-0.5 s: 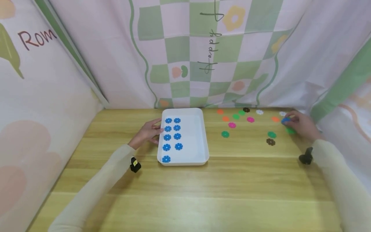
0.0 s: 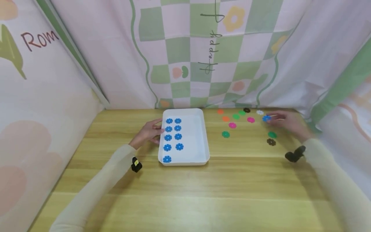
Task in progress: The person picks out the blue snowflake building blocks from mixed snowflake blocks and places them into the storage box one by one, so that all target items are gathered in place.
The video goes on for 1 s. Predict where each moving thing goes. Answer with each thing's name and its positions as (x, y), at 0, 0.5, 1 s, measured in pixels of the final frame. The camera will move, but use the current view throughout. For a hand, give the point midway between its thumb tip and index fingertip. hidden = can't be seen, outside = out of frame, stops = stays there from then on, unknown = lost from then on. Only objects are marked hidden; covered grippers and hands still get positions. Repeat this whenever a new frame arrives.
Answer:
blue snowflake block: (267, 119) (233, 120) (205, 123)
right hand: (275, 117) (241, 120) (213, 124)

